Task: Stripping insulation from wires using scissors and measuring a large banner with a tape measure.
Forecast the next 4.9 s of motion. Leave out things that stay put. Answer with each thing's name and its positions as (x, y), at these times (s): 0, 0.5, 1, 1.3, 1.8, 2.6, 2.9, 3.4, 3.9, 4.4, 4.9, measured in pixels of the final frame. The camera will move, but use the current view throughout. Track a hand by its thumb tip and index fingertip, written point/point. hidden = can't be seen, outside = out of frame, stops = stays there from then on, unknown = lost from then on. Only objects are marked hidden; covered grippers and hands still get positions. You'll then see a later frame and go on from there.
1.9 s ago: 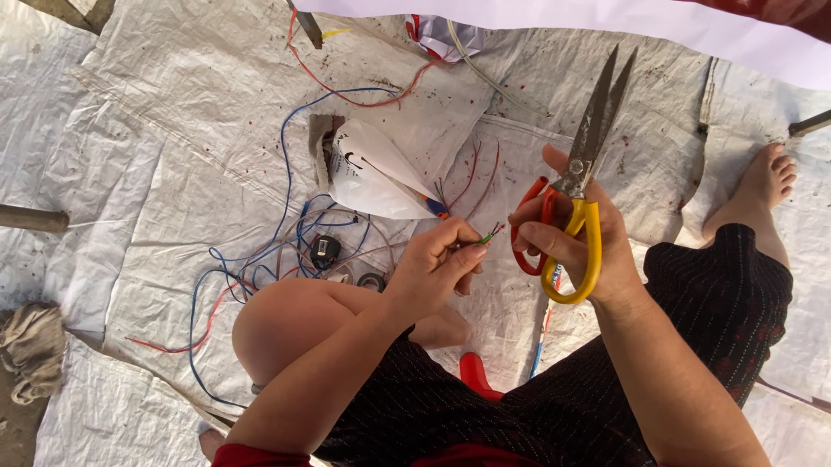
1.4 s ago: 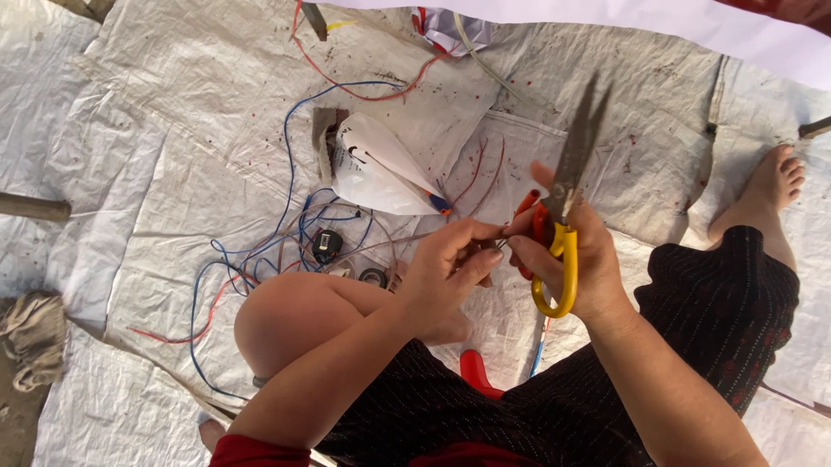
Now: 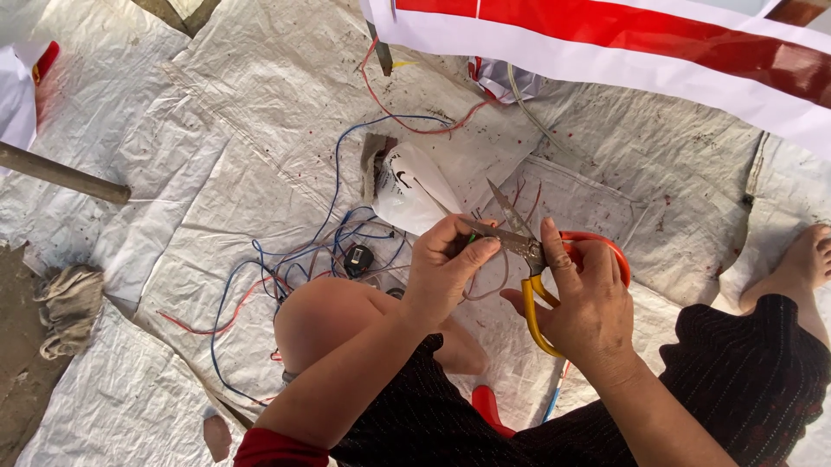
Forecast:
scissors with red and yellow handles: (535, 254) (535, 258) (535, 257) (530, 253) (533, 261) (531, 252) (526, 269) (613, 263) (594, 265) (596, 254) (632, 245)
grey cable with red and green wire ends: (473, 239) (470, 238) (465, 239) (466, 234) (461, 244) (450, 245) (447, 255) (515, 264) (523, 264) (534, 288) (536, 287)
left hand: (500, 243)/(488, 246) (499, 242)/(486, 249) (497, 239)/(485, 247) (479, 234)/(483, 226) (484, 251)/(489, 228) (477, 248)/(484, 229) (455, 218)/(457, 232) (510, 275)/(515, 253) (521, 273)/(527, 264) (532, 292)/(531, 283) (529, 289)/(529, 288)
right hand: (508, 286)/(545, 219) (515, 272)/(536, 226) (518, 272)/(536, 225) (494, 308)/(539, 218) (499, 303)/(543, 223) (508, 287)/(542, 220) (512, 295)/(535, 240) (567, 290)/(597, 232) (551, 284)/(577, 239) (546, 283)/(577, 225) (580, 261)/(616, 214)

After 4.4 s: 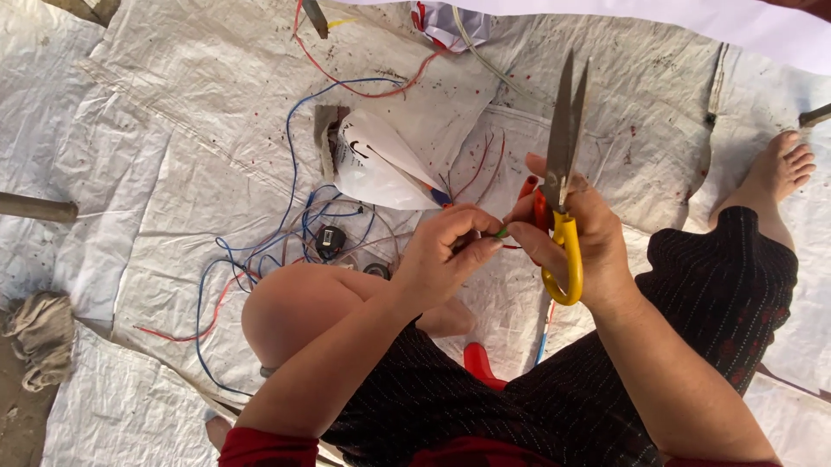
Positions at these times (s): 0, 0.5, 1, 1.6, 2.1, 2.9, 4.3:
scissors with red and yellow handles: (557, 192) (592, 178) (496, 213) (482, 219) (491, 211) (492, 213) (488, 218)
grey cable with red and green wire ends: (500, 237) (503, 236) (417, 184) (416, 193) (410, 197) (450, 201) (420, 201)
left hand: (499, 242)/(498, 233) (496, 239)/(497, 239) (421, 193)/(430, 178) (429, 205)/(431, 184) (428, 201)/(428, 199) (440, 207)/(442, 190) (435, 211)/(430, 195)
right hand: (511, 231)/(535, 165) (543, 203)/(573, 148) (477, 284)/(504, 184) (457, 278)/(491, 189) (466, 270)/(505, 178) (481, 245)/(498, 181) (456, 278)/(498, 176)

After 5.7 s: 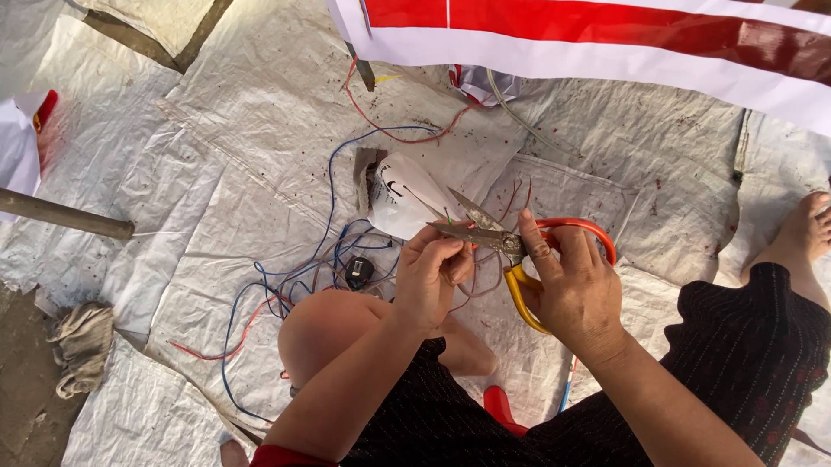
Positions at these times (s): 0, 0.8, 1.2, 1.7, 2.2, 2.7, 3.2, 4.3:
scissors with red and yellow handles: (513, 245) (563, 220) (539, 254) (577, 259) (551, 251) (529, 263) (525, 267) (517, 240)
grey cable with red and green wire ends: (457, 231) (509, 254) (502, 251) (509, 249) (465, 242) (475, 240) (480, 239) (460, 220)
left hand: (458, 238)/(468, 223) (507, 262)/(511, 262) (510, 256)/(513, 260) (509, 265)/(509, 252) (482, 255)/(485, 251) (476, 251)/(484, 249) (485, 248)/(489, 261) (460, 228)/(467, 213)
right hand: (518, 262)/(523, 211) (533, 259)/(547, 199) (524, 265)/(534, 222) (534, 266)/(562, 225) (524, 311)/(534, 218) (521, 338)/(508, 235) (522, 334)/(504, 246) (505, 278)/(527, 211)

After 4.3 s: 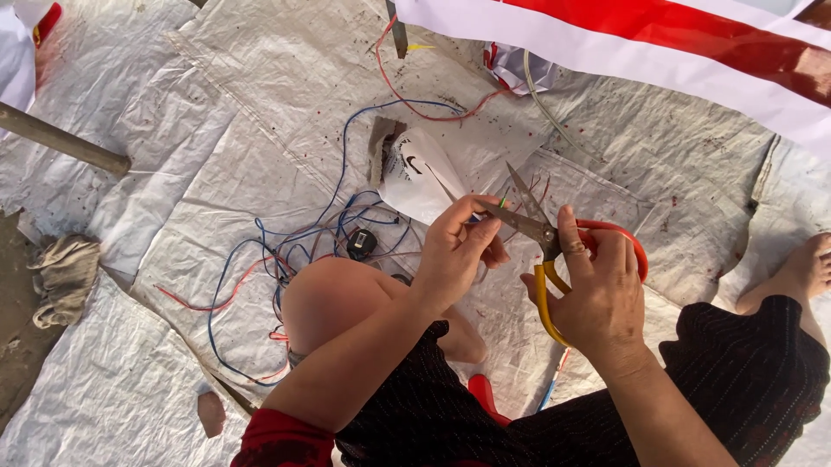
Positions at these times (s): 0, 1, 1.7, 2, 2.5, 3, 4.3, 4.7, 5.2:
scissors with red and yellow handles: (549, 240) (552, 243) (549, 245) (544, 246) (545, 251) (572, 249) (574, 269) (615, 251) (598, 232)
grey cable with red and green wire ends: (496, 211) (499, 217) (504, 227) (500, 225) (496, 230) (501, 230) (544, 276) stops
left hand: (495, 221)/(504, 205) (502, 230)/(494, 235) (507, 245)/(508, 222) (504, 247)/(503, 229) (514, 241)/(505, 241) (514, 239)/(515, 236) (542, 268)/(544, 271) (536, 271)/(542, 264) (531, 272)/(534, 267)
right hand: (529, 277)/(565, 211) (534, 269)/(564, 208) (533, 270)/(559, 212) (533, 273)/(556, 215) (549, 271)/(551, 223) (544, 275)/(566, 212) (556, 277)/(560, 234) (570, 267)/(592, 218) (562, 269)/(577, 211)

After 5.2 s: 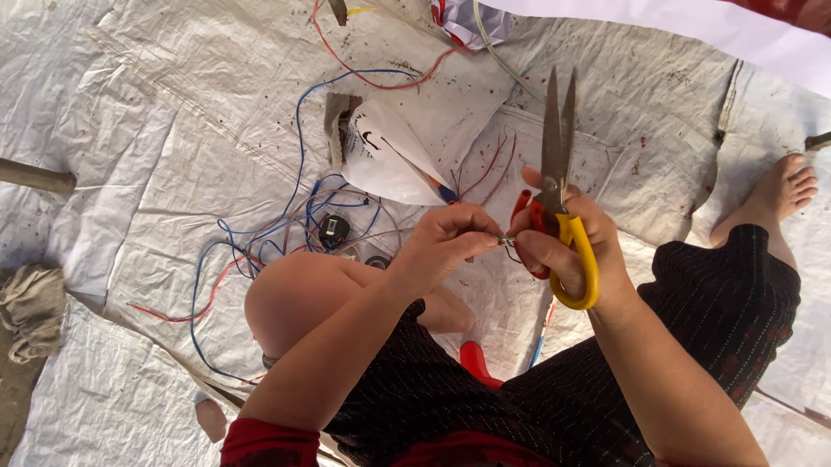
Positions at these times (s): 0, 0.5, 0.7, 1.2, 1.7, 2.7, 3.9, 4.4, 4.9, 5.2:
scissors with red and yellow handles: (553, 195) (558, 191) (557, 195) (555, 202) (518, 229) (517, 231) (511, 229) (518, 227) (548, 201) (568, 193)
grey cable with red and green wire ends: (504, 241) (503, 233) (509, 233) (487, 221) (462, 216) (469, 225) (469, 215) (474, 218) (497, 230) (495, 234)
left hand: (493, 244)/(495, 239) (498, 230)/(486, 246) (509, 238)/(496, 252) (481, 221)/(483, 234) (467, 222)/(462, 223) (475, 224)/(474, 227) (468, 217)/(474, 225) (471, 223)/(477, 225) (489, 235)/(495, 228) (494, 237)/(494, 239)
right hand: (522, 239)/(531, 175) (524, 232)/(544, 173) (519, 235)/(544, 169) (528, 252)/(528, 176) (499, 318)/(507, 197) (495, 298)/(502, 195) (493, 305)/(498, 200) (490, 274)/(504, 210) (507, 234)/(523, 173) (520, 235)/(546, 164)

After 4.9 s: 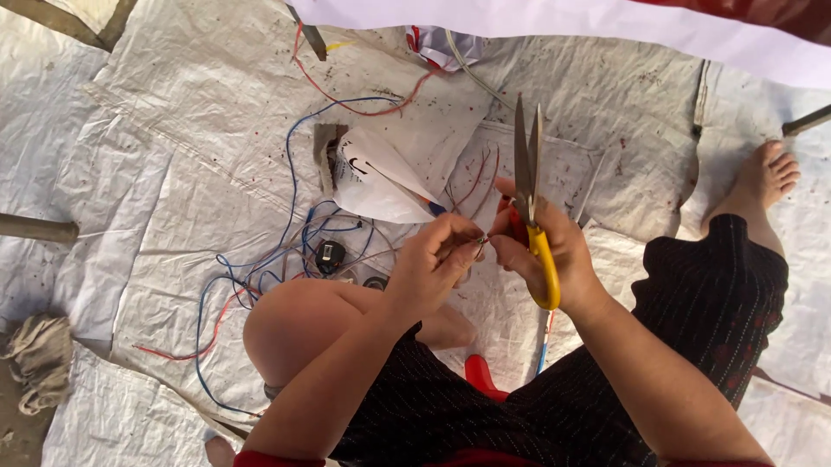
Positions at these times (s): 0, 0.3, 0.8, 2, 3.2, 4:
scissors with red and yellow handles: (527, 209) (544, 200) (513, 227) (545, 204) (473, 231) (468, 236)
grey cable with red and green wire ends: (482, 241) (480, 245) (482, 245) (486, 239) (411, 211) (414, 221)
left hand: (475, 247)/(480, 239) (479, 247)/(480, 250) (484, 244)/(468, 256) (480, 249)/(482, 241) (415, 214)/(414, 200) (431, 219)/(420, 221)
right hand: (492, 244)/(501, 185) (504, 244)/(521, 175) (494, 249)/(511, 186) (504, 238)/(525, 184) (451, 299)/(474, 203) (444, 294)/(470, 204)

